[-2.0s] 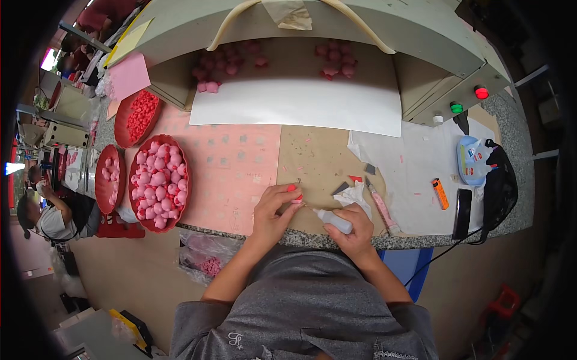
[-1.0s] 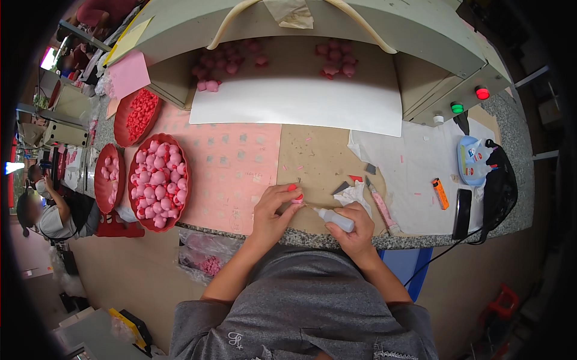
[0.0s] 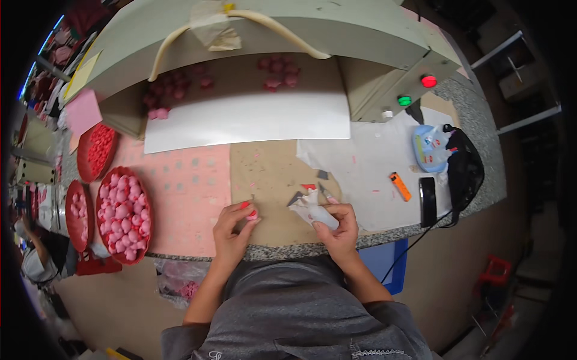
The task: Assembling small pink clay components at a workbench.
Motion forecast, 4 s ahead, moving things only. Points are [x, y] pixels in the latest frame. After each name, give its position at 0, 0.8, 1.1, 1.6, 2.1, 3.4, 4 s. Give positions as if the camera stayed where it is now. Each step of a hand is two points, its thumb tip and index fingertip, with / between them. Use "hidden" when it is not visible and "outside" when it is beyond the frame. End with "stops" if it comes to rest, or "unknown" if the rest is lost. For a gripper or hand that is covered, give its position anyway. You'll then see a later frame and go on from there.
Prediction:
translucent glue bottle: [321, 216] [375, 180] [375, 180] [375, 180] [375, 180] [308, 247] [304, 240]
right hand: [313, 225]/[323, 210] [396, 185]/[400, 175] [415, 181]/[407, 185] [406, 176]/[407, 177] [406, 176]/[408, 178] [304, 257]/[301, 232] [306, 241]/[305, 230]

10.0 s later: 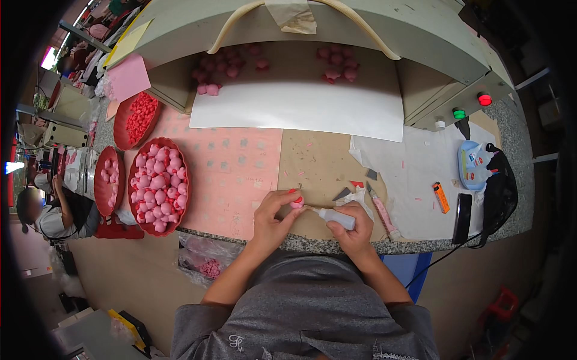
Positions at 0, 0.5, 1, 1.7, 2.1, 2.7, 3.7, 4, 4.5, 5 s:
pink figure with red cap: [296, 202] [296, 201] [297, 201] [315, 217] [313, 218] [312, 216] stops
translucent glue bottle: [338, 219] [343, 217] [408, 190] stops
right hand: [325, 223]/[338, 210] [332, 221]/[344, 209] [401, 197]/[412, 188] [329, 223]/[321, 206] [323, 225]/[312, 209] [321, 221]/[312, 210] [320, 218]/[312, 209] stops

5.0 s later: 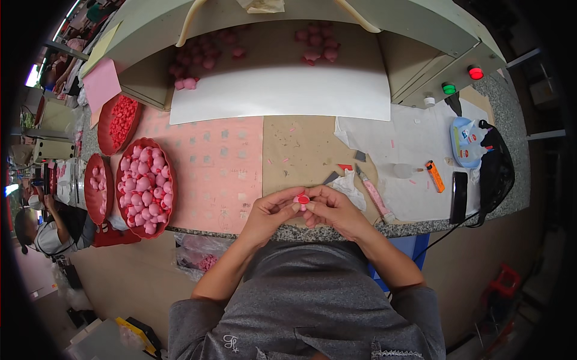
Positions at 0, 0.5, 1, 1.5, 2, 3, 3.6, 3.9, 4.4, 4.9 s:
pink figure with red cap: [302, 201] [302, 201] [303, 201] [283, 195] [285, 197] [294, 196] [290, 193] [299, 196] [286, 191] [295, 198]
crumpled white tissue: [348, 187] [348, 187] [348, 187] [340, 185] [285, 205] [317, 197] [284, 197] [292, 201] [296, 192] [288, 206]
right hand: [310, 203]/[303, 198] [310, 204]/[303, 199] [310, 203]/[302, 197] [341, 199]/[344, 185] [299, 205]/[297, 195] [326, 206]/[318, 199] [303, 205]/[295, 195] [311, 203]/[303, 197] [320, 195]/[316, 188] [309, 207]/[299, 200]

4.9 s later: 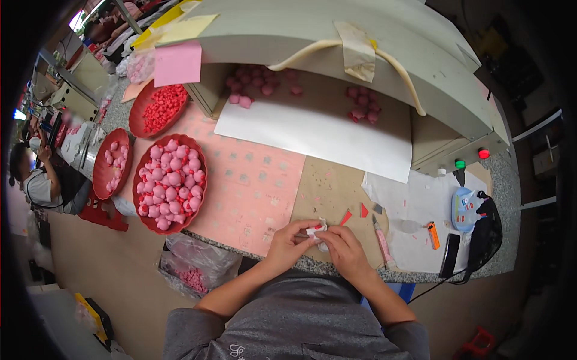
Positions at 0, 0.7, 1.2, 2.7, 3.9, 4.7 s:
pink figure with red cap: [315, 231] [310, 226] [309, 225] [313, 228] [307, 222] [307, 222]
crumpled white tissue: [317, 236] [318, 230] [353, 222] [363, 223] stops
left hand: [316, 239]/[317, 222] [312, 239]/[311, 219] [310, 236]/[310, 213] [308, 233]/[314, 216] [307, 232]/[308, 209] [307, 232]/[308, 210]
right hand: [327, 242]/[322, 233] [323, 239]/[319, 230] [346, 237]/[346, 225] [320, 233]/[317, 223] [366, 213]/[369, 204] [361, 225]/[364, 214]

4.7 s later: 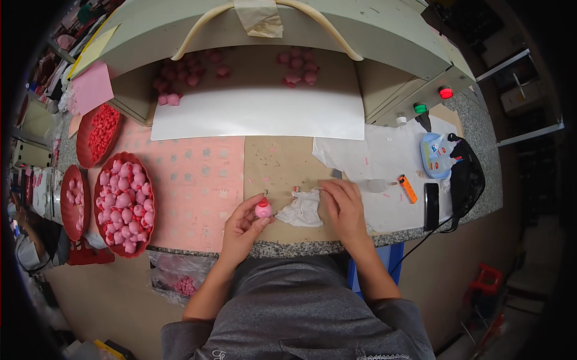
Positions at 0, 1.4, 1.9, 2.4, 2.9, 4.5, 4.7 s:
red and gray sandpaper strip: [297, 189] [278, 212] [277, 213] [274, 213] hidden [277, 213] [278, 212]
left hand: [266, 219]/[261, 195] [272, 223]/[267, 200] [273, 223]/[269, 201] stops
right hand: [323, 197]/[322, 186] [292, 211]/[289, 206] stops

